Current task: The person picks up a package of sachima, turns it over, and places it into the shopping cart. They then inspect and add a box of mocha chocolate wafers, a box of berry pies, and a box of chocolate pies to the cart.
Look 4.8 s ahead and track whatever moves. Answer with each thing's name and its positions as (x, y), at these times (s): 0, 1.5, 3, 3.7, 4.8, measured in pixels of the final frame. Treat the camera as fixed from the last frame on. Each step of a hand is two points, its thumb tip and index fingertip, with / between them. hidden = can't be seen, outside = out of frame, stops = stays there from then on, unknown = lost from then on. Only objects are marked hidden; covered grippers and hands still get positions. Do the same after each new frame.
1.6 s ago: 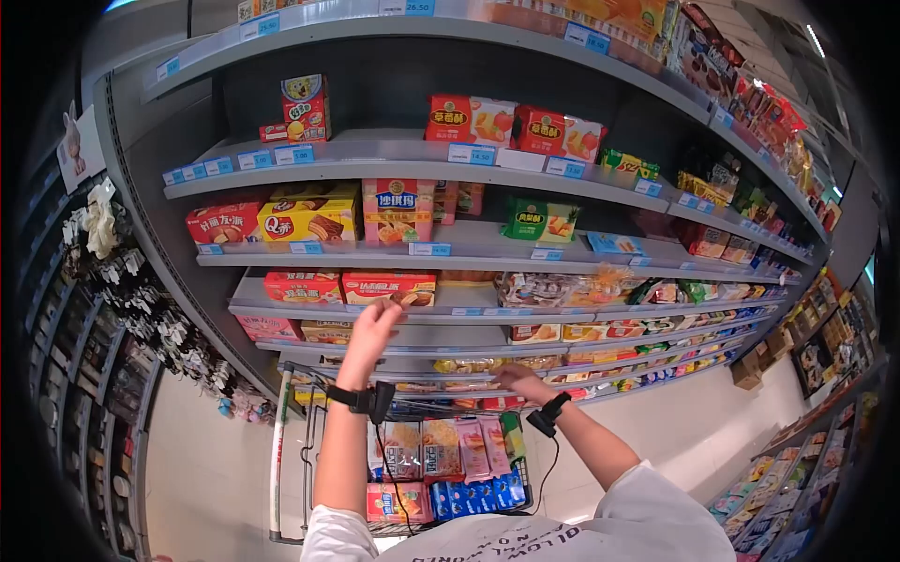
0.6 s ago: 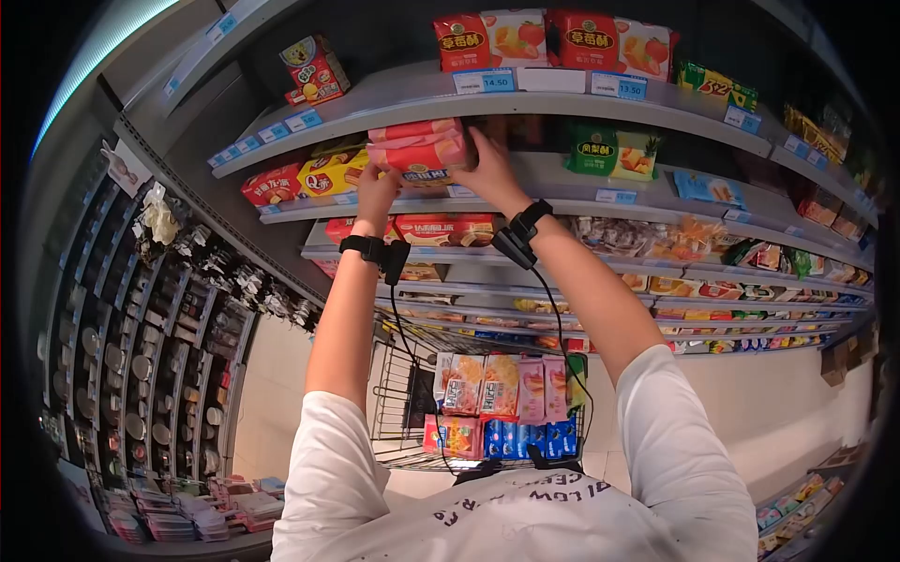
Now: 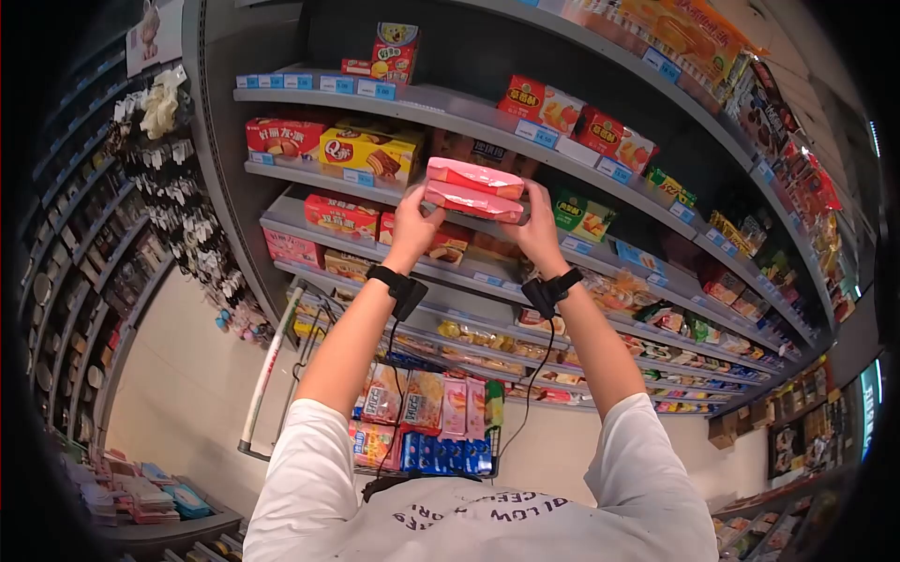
pink sachima twin pack: (474, 191) (599, 438) (587, 439) (578, 466) (536, 519)
left hand: (441, 211)/(434, 180) (593, 461)/(581, 440) (589, 470)/(565, 446) (564, 498)/(542, 478) (539, 552)/(518, 529)
right hand: (500, 217)/(520, 181) (616, 427)/(590, 421) (611, 437)/(591, 413) (610, 467)/(590, 427) (563, 501)/(538, 469)

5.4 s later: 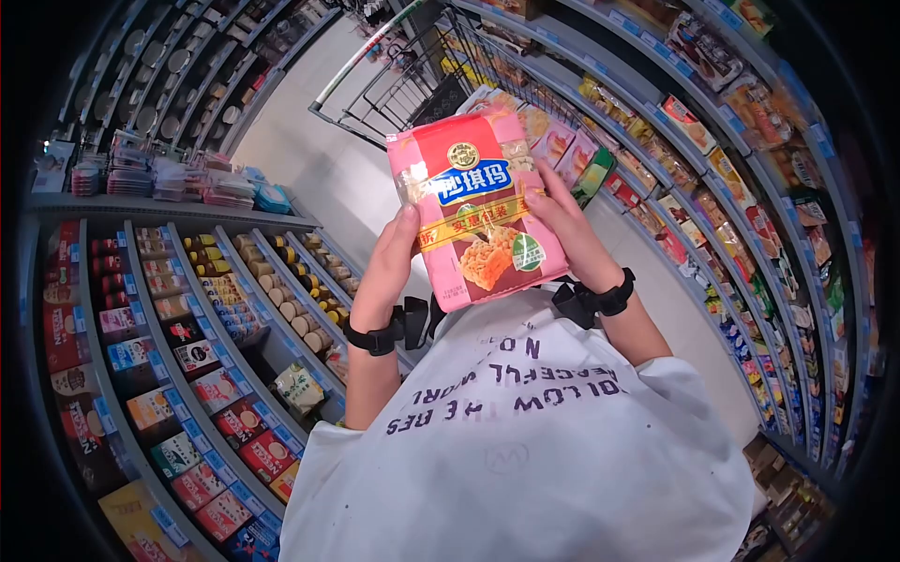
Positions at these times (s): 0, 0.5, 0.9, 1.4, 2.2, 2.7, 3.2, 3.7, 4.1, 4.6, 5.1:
pink sachima twin pack: (477, 207) (480, 196) (484, 179) (483, 181) (488, 193) (463, 208) (456, 208) (474, 200) (479, 199) (483, 189) (472, 146)
left hand: (413, 208)/(443, 206) (409, 186)/(437, 185) (429, 173)/(423, 153) (417, 184)/(447, 176) (447, 198)/(448, 169) (453, 228)/(443, 188) (441, 227)/(440, 192) (416, 197)/(439, 193) (450, 217)/(446, 192) (437, 195)/(447, 184) (434, 152)/(442, 143)
right hand: (530, 194)/(526, 156) (540, 205)/(538, 153) (537, 213)/(544, 149) (544, 239)/(528, 178) (506, 230)/(512, 149) (494, 228)/(498, 152) (502, 199)/(498, 167) (510, 209)/(489, 205) (517, 204)/(503, 183) (532, 179)/(511, 179) (520, 154)/(508, 145)

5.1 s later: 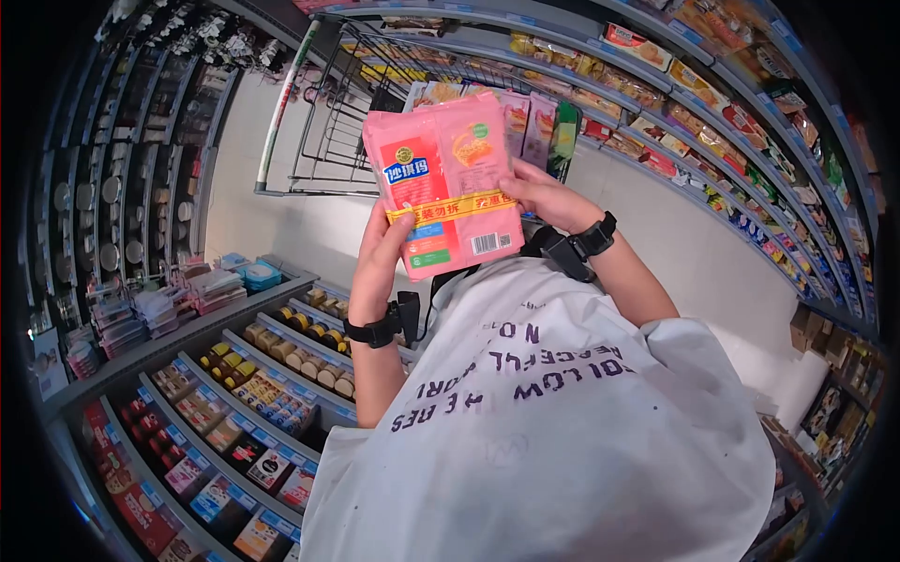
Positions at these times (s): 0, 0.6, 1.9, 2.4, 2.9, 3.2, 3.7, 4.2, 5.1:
pink sachima twin pack: (444, 185) (395, 137) (342, 120) (373, 129) (358, 133) (378, 127) (368, 132) (345, 93) (476, 192)
left hand: (409, 213)/(411, 193) (329, 140)/(343, 128) (281, 132)/(311, 122) (311, 144)/(338, 158) (300, 158)/(297, 133) (283, 161)/(264, 122) (274, 170)/(270, 168) (295, 128)/(286, 109) (438, 177)/(440, 168)
right hand: (501, 178)/(480, 163) (397, 131)/(414, 108) (297, 124)/(316, 94) (343, 99)/(342, 105) (334, 122)/(356, 82) (359, 120)/(366, 88) (379, 107)/(382, 89) (346, 70)/(348, 56) (486, 174)/(499, 167)

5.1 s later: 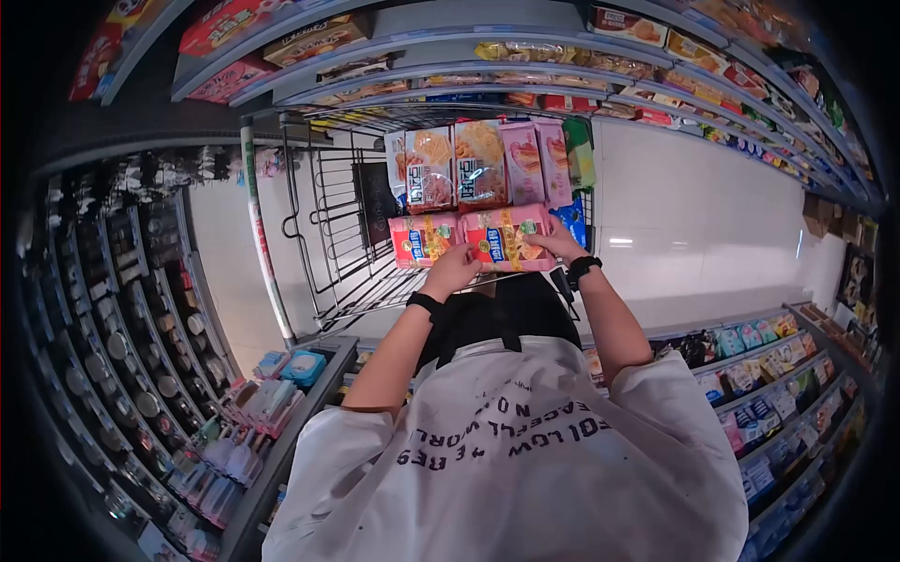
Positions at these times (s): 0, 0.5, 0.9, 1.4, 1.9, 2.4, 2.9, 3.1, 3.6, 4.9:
pink sachima twin pack: (506, 239) (498, 234) (492, 226) (474, 241) stops
wire shopping cart: (429, 211) (429, 211) (429, 211) (429, 211) (413, 201) (416, 194) (394, 197) (393, 211) stops
left hand: (479, 263)/(473, 245) (506, 266)/(505, 225) (504, 246)/(498, 219) (372, 256)/(359, 238) (288, 289)/(254, 285) (287, 291)/(253, 290) (256, 267)/(232, 273) (177, 211)/(160, 198) unknown
right hand: (525, 238)/(530, 218) (514, 237)/(539, 221) (513, 234)/(533, 229) (506, 187)/(504, 162) (581, 233)/(605, 206) (556, 244)/(567, 234) (558, 234)/(567, 230) (552, 181)/(557, 176) unknown

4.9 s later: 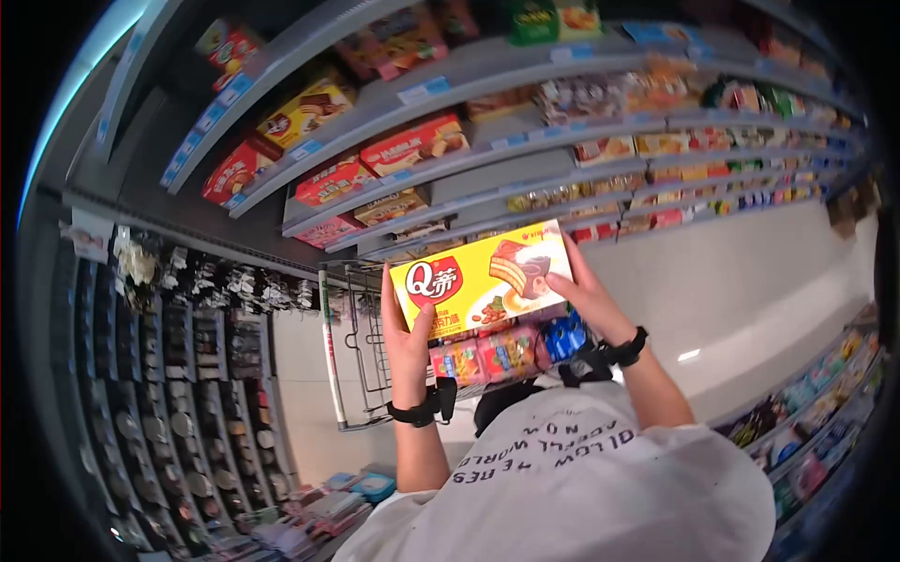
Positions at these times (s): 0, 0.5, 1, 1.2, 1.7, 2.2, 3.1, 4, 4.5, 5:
yellow mocha chocolate cake box: (481, 280) (580, 316) (581, 350) (560, 352) (529, 371) (544, 362) (555, 373) (505, 352) (505, 351) (519, 357)
left hand: (431, 305)/(389, 270) (547, 371)/(505, 313) (516, 379)/(473, 320) (524, 393)/(480, 333) (555, 413)/(499, 351) (547, 411)/(540, 381) (545, 420)/(549, 399) (461, 386)/(438, 359) (440, 389)/(424, 366) (438, 386)/(445, 371)
right hand: (548, 277)/(555, 231) (621, 321)/(629, 263) (630, 338)/(604, 296) (605, 323)/(572, 316) (553, 346)/(529, 361) (541, 365)/(532, 389) (542, 365)/(531, 382) (558, 333)/(542, 309) (581, 329)/(555, 302) (579, 312)/(555, 312)

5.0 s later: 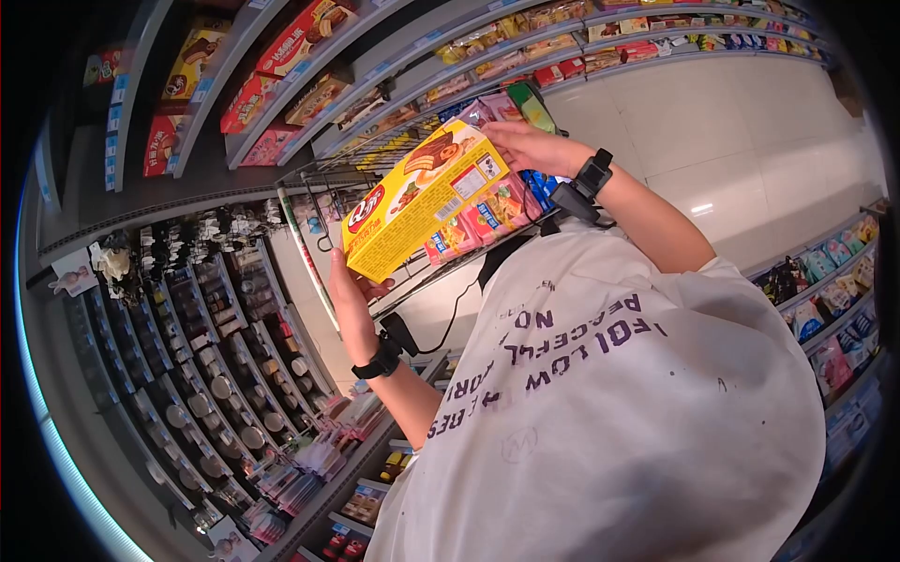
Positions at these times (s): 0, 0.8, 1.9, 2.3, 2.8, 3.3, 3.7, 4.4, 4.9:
yellow mocha chocolate cake box: (425, 198) (427, 202) (428, 205) (435, 190) (437, 180) (434, 170) (424, 173) (457, 170) (479, 181)
left hand: (333, 251)/(353, 235) (326, 254)/(347, 235) (324, 253)/(368, 257) (329, 243)/(376, 252) (336, 228)/(380, 226) (345, 229)/(371, 210) (345, 241)/(368, 218) (351, 234)/(377, 210) (373, 218)/(403, 210)
right hand: (485, 130)/(466, 139) (490, 133)/(473, 146) (498, 130)/(484, 152) (507, 110)/(489, 129) (513, 103)/(504, 127) (508, 102)/(504, 118) (497, 87)/(497, 101) (499, 141)/(483, 135) (508, 163)/(487, 147)

